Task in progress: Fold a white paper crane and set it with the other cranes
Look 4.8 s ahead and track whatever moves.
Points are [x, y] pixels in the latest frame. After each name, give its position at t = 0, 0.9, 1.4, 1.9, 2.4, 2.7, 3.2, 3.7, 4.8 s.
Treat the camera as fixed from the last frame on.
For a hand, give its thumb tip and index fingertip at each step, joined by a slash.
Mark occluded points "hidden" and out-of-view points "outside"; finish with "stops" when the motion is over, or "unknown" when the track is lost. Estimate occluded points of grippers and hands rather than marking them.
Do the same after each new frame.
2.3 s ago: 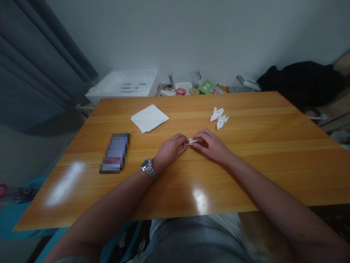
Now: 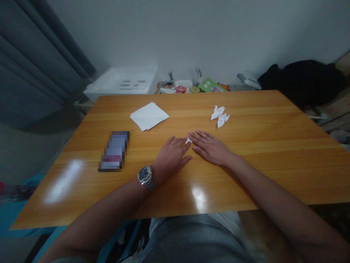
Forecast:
left hand: [191, 157]/[191, 143] [193, 153]/[193, 144] [191, 146]/[190, 143] [189, 145]/[188, 138] [189, 145]/[188, 141] [188, 144]/[188, 141] [188, 145]/[189, 143] [189, 146]/[189, 144] [186, 149]/[190, 148]
right hand: [195, 148]/[188, 136] [197, 141]/[194, 129] [196, 144]/[191, 138] [193, 145]/[190, 137] [193, 145]/[190, 138] [192, 145]/[190, 141] [192, 145]/[190, 144] [192, 147]/[189, 146] [195, 148]/[189, 147]

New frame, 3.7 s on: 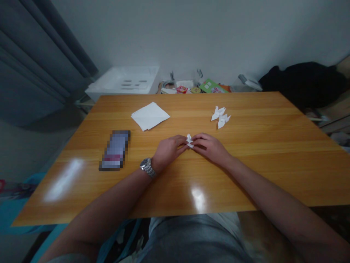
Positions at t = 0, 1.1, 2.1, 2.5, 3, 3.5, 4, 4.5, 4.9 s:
right hand: [192, 147]/[189, 146] [195, 149]/[189, 148] [194, 154]/[188, 144] [193, 157]/[188, 144] [193, 158]/[186, 142] [193, 156]/[186, 144] [195, 150]/[187, 145] [196, 144]/[193, 145] [196, 143]/[194, 143]

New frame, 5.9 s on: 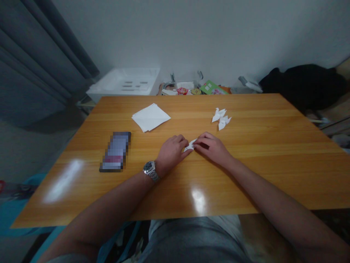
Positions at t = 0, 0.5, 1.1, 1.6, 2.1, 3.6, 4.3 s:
left hand: [192, 150]/[188, 148] [193, 149]/[188, 144] [193, 149]/[191, 142] [191, 149]/[189, 143] [193, 149]/[193, 144] [190, 150]/[190, 149] [185, 152]/[190, 148]
right hand: [196, 145]/[194, 145] [194, 148]/[193, 144] [194, 148]/[193, 142] [194, 148]/[195, 143] [194, 148]/[195, 146] [196, 151]/[190, 150] [200, 153]/[191, 148]

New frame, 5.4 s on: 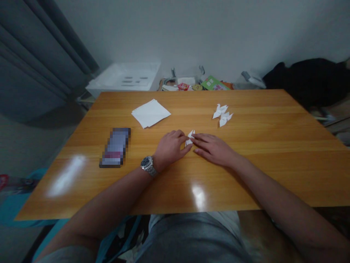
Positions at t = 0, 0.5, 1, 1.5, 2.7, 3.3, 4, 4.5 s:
white folded paper crane: [190, 139] [189, 140] [193, 144] [194, 143] [196, 137] [195, 140] [194, 142] [197, 136]
right hand: [196, 150]/[190, 140] [195, 149]/[190, 143] [193, 146]/[193, 143] [195, 144]/[195, 143] [196, 143]/[195, 141] [195, 143]/[195, 143] [194, 146]/[195, 142] [198, 139]/[199, 138]

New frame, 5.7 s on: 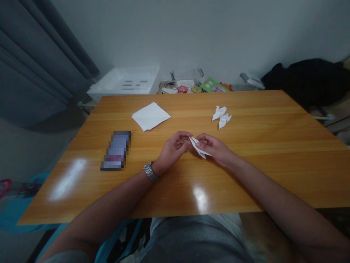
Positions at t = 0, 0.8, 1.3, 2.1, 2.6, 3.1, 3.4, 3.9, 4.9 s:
left hand: [191, 144]/[191, 138] [192, 143]/[190, 140] [190, 143]/[190, 138] [188, 143]/[188, 141] [190, 145]/[191, 145] [192, 146]/[191, 146] [193, 144]/[191, 143] [193, 145]/[191, 144] [196, 147]/[193, 146]

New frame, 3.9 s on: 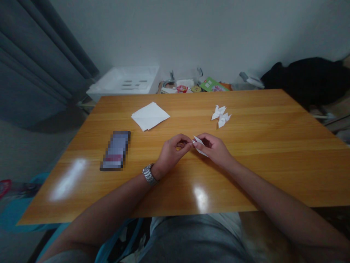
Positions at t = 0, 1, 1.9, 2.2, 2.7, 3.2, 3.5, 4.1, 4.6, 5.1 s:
white folded paper crane: [199, 145] [202, 143] [197, 143] [196, 143] [195, 144] [195, 140] [193, 140] [193, 141] [190, 137] [192, 139]

